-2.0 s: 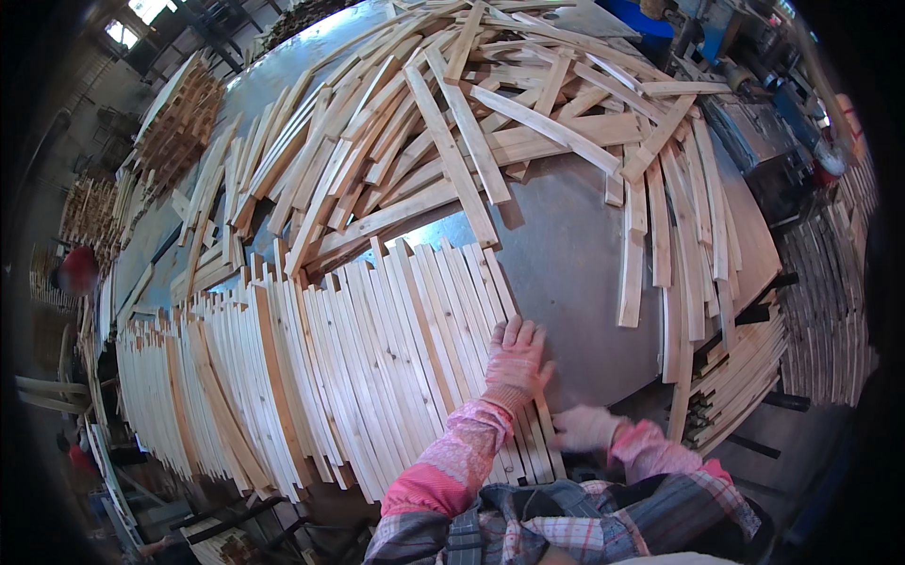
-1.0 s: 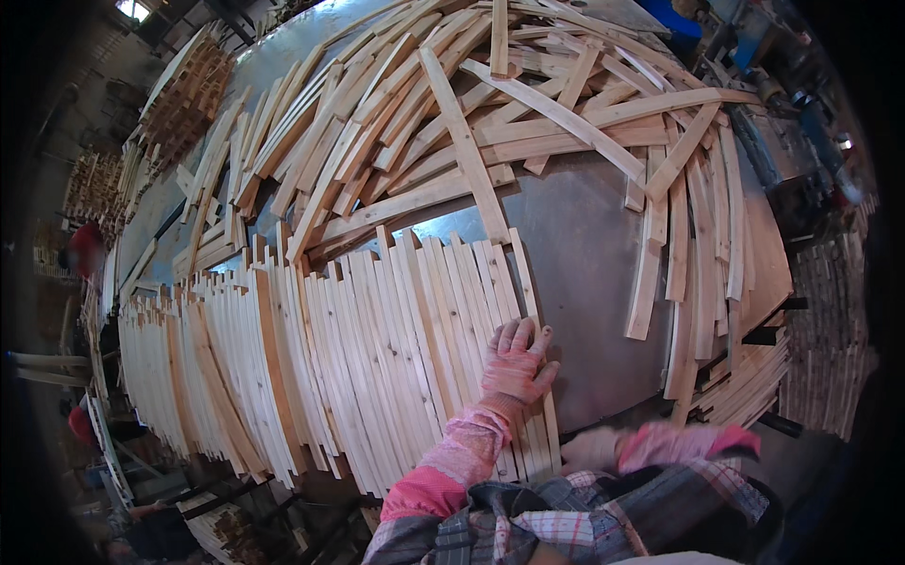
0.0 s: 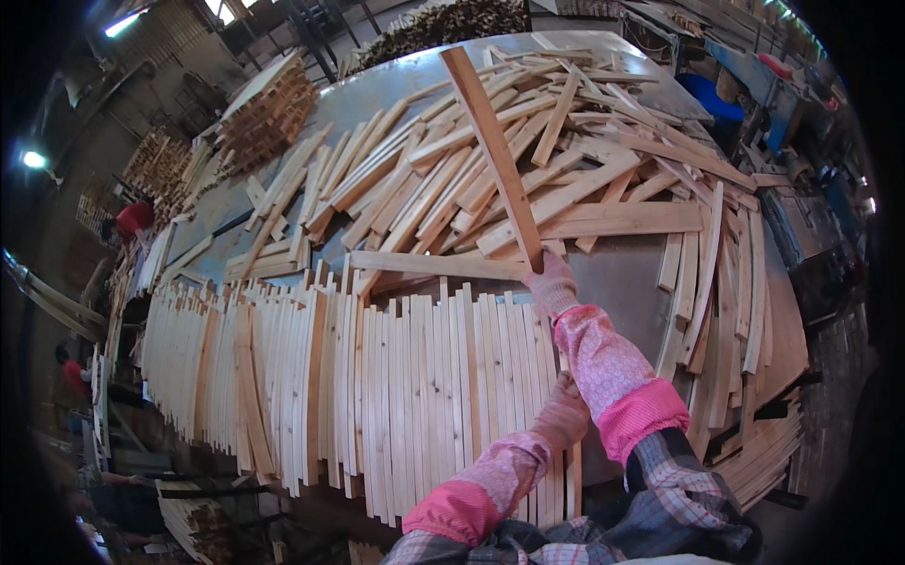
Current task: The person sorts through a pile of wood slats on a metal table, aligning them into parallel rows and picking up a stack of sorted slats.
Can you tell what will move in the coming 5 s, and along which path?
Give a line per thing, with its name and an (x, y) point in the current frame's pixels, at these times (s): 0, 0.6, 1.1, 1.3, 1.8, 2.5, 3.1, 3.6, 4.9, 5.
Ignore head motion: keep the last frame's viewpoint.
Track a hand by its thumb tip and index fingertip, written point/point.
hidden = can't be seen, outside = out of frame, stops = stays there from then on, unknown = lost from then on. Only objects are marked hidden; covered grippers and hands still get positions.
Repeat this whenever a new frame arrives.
bundle of aligned wood slats: (460, 403) (460, 403) (460, 403) (460, 403) (460, 403) (460, 403) (473, 440) (471, 417) (485, 472) (483, 471)
tan wood slat: (498, 158) (483, 260) (323, 351) (240, 354) (252, 374) (268, 402) hidden hidden hidden hidden
thin curved wood slat: (707, 268) (707, 268) (707, 268) (707, 268) (707, 268) (641, 364) (583, 427) hidden hidden hidden
left hand: (584, 409)/(589, 386) (501, 353)/(508, 323) (325, 383)/(325, 378) (266, 400)/(263, 398) (255, 402)/(244, 391) (393, 516)/(391, 511) (370, 504)/(365, 500) (387, 485)/(376, 476) (399, 512)/(394, 494) (393, 506)/(391, 493)
right hand: (524, 275)/(534, 252) (579, 336)/(582, 295) (614, 342)/(625, 307) (593, 394)/(611, 379) (579, 416)/(599, 405) (648, 447)/(655, 422) (581, 443)/(596, 435) (581, 432)/(599, 427) (590, 480)/(608, 451) (589, 481)/(609, 450)

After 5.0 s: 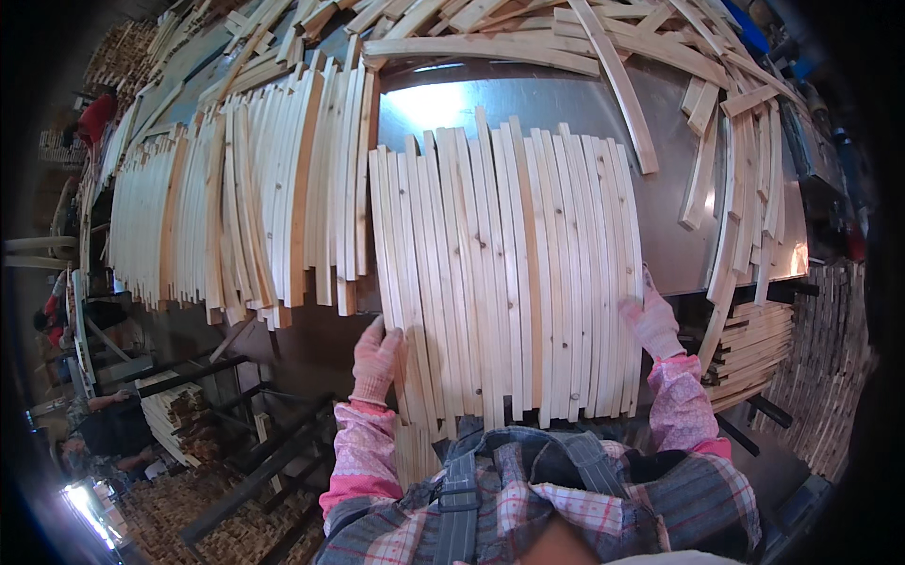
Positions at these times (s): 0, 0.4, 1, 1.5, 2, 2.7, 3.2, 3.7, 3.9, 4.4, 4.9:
bundle of aligned wood slats: (509, 275) (507, 273) (509, 275) (519, 258) (386, 265) (441, 348) (444, 396) (431, 363) (431, 362) (433, 365) (440, 368)
left hand: (397, 327)/(394, 312) (378, 309)/(396, 311) (418, 328)/(431, 316) (397, 353)/(399, 325) (359, 447)/(348, 412) (488, 452)/(484, 441) (481, 474)/(478, 457) (466, 414)/(468, 411) (464, 416)/(468, 417) (459, 421)/(466, 423) (459, 408)/(460, 432)
right hand: (623, 304)/(640, 274) (625, 299)/(632, 276) (627, 305)/(628, 270) (647, 281)/(647, 229) (545, 190)/(509, 125) (392, 304)/(358, 287) (395, 380)/(369, 355) (408, 336)/(394, 314) (403, 327)/(402, 309) (417, 342)/(417, 330) (450, 387)/(453, 376)

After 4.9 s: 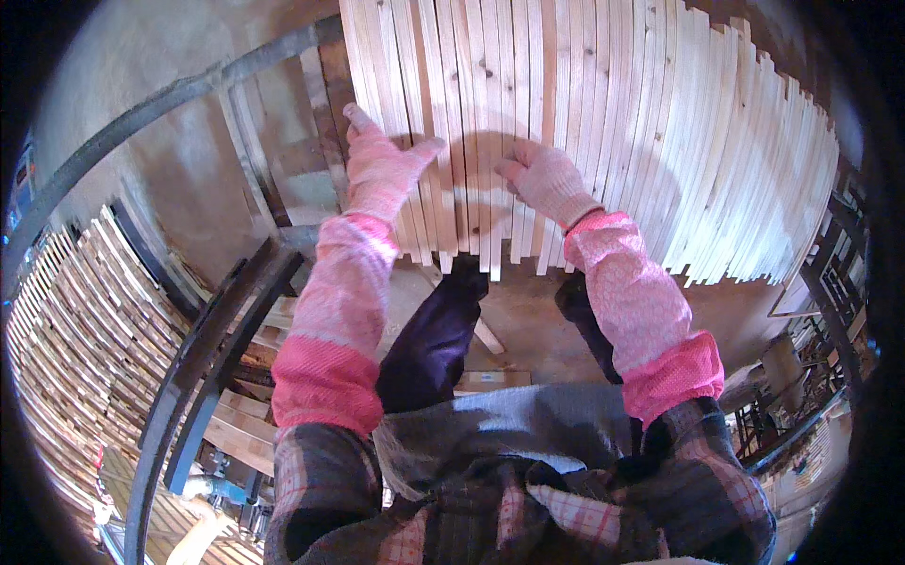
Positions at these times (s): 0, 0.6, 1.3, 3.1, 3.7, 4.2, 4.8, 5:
curved wood slat: (666, 490) (666, 490) (666, 490) (631, 463) (646, 447) (646, 447) hidden hidden
broad wood slat: hidden hidden hidden (586, 505) (582, 507) (558, 537) hidden hidden
light brown wood slat: hidden hidden hidden hidden hidden (580, 483) (580, 483) (555, 488)
left hand: (423, 133)/(350, 108) (379, 171)/(372, 156) (697, 318)/(706, 281) (644, 469)/(652, 465) (642, 463)/(648, 467) (652, 460)/(658, 462) (622, 484)/(625, 487) (595, 480)/(594, 486)
right hand: (502, 163)/(510, 165) (605, 331)/(606, 315) (620, 489)/(620, 478) (642, 473)/(636, 463) (581, 478)/(578, 475) (579, 502)/(578, 500) (489, 534)/(481, 538) (473, 518)/(463, 522)

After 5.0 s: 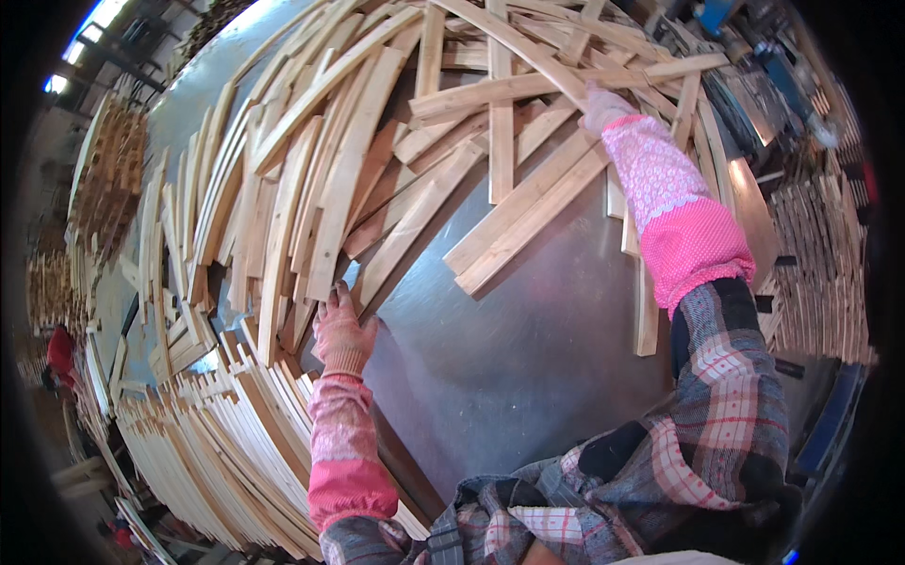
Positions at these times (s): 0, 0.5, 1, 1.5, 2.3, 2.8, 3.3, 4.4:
light brown wood slat: (413, 226) (502, 144) (513, 300) (420, 386) (429, 399) (425, 416) (310, 453) (277, 477)
curved wood slat: (520, 45) (554, 194) (580, 284) (501, 383) (376, 424) hidden hidden hidden
left hand: (365, 318)/(338, 286) (480, 243)/(462, 224) (533, 375)/(531, 363) (466, 451)/(437, 436) (413, 456)/(381, 442) (377, 492)/(357, 484) (340, 481)/(343, 474) (298, 504)/(285, 499)
right hand: (581, 117)/(591, 91) (541, 294)/(545, 275) (548, 372)/(546, 352) (515, 471)/(509, 442) (442, 474)/(455, 449) (472, 472)/(447, 445) (379, 519)/(346, 472) (292, 501)/(297, 486)

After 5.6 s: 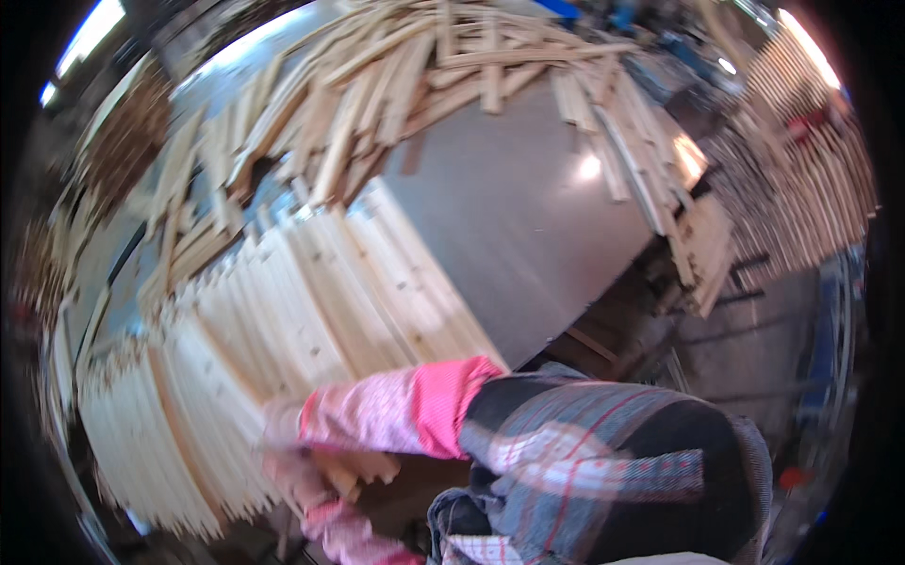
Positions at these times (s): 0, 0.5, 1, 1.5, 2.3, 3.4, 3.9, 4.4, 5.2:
tan wood slat: hidden (688, 241) (671, 238) (658, 241) (619, 208) (627, 193) (516, 232) (468, 268) (511, 232)
pale wood slat: hidden (597, 116) (597, 116) (585, 105) (571, 183) (474, 272) (457, 242) hidden hidden
pair of wood slats: hidden hidden hidden hidden hidden (643, 156) (634, 134) (636, 193) hidden
left hand: (288, 439)/(268, 437) (254, 409)/(220, 411) (575, 156)/(557, 139) (574, 138)/(560, 129) (578, 270)/(573, 267) (485, 290)/(467, 264) (511, 252)/(507, 250) (466, 304)/(442, 273) (554, 217)/(536, 204)
right hand: (270, 406)/(275, 393) (510, 247)/(512, 238) (664, 278)/(672, 271) (718, 307)/(703, 302) (652, 203)/(655, 193) (623, 244)/(635, 232) (631, 180)/(646, 168) (634, 266)/(640, 252) (672, 166)/(683, 165)

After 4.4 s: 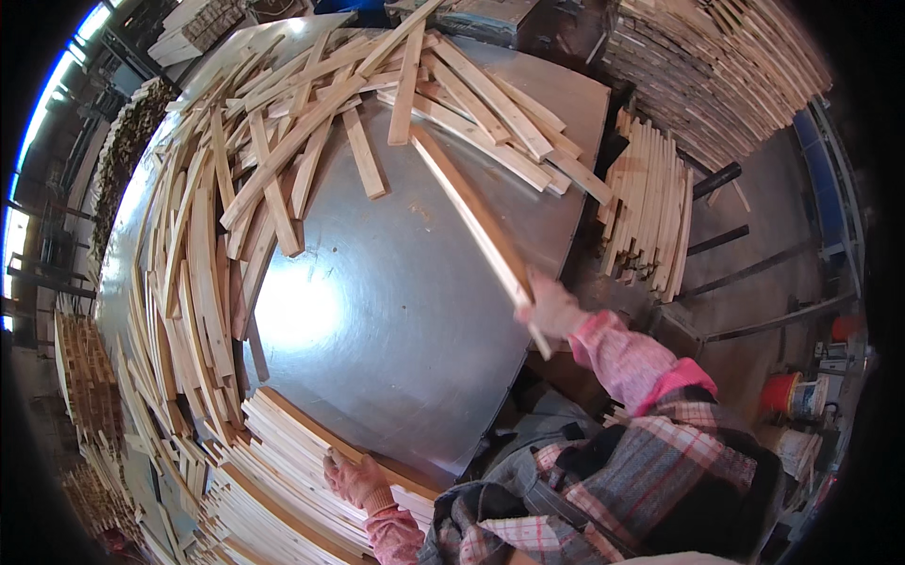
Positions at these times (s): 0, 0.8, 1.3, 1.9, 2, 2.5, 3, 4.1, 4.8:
tan wood slat: (339, 445) (338, 422) hidden hidden hidden hidden hidden hidden hidden
knotty wood slat: hidden hidden (430, 155) (431, 256) (413, 288) (395, 388) (389, 401) (378, 439) (369, 435)
bowed wood slat: hidden hidden (496, 138) (522, 205) (524, 207) (396, 337) (398, 338) (388, 417) (387, 406)
left hand: (365, 459)/(330, 448) (383, 348)/(362, 339) (452, 184)/(452, 185) (483, 332)/(477, 325) (471, 365)/(464, 357) (459, 427)/(453, 419) (437, 422)/(436, 407) (471, 503)/(482, 499) (463, 484)/(463, 477)
right hand: (522, 318)/(527, 285) (520, 130)/(538, 113) (506, 172)/(522, 164) (539, 269)/(537, 268) (539, 263)/(539, 260) (472, 408)/(476, 383) (464, 407)/(462, 390) (425, 446)/(421, 419) (298, 396)/(284, 374)

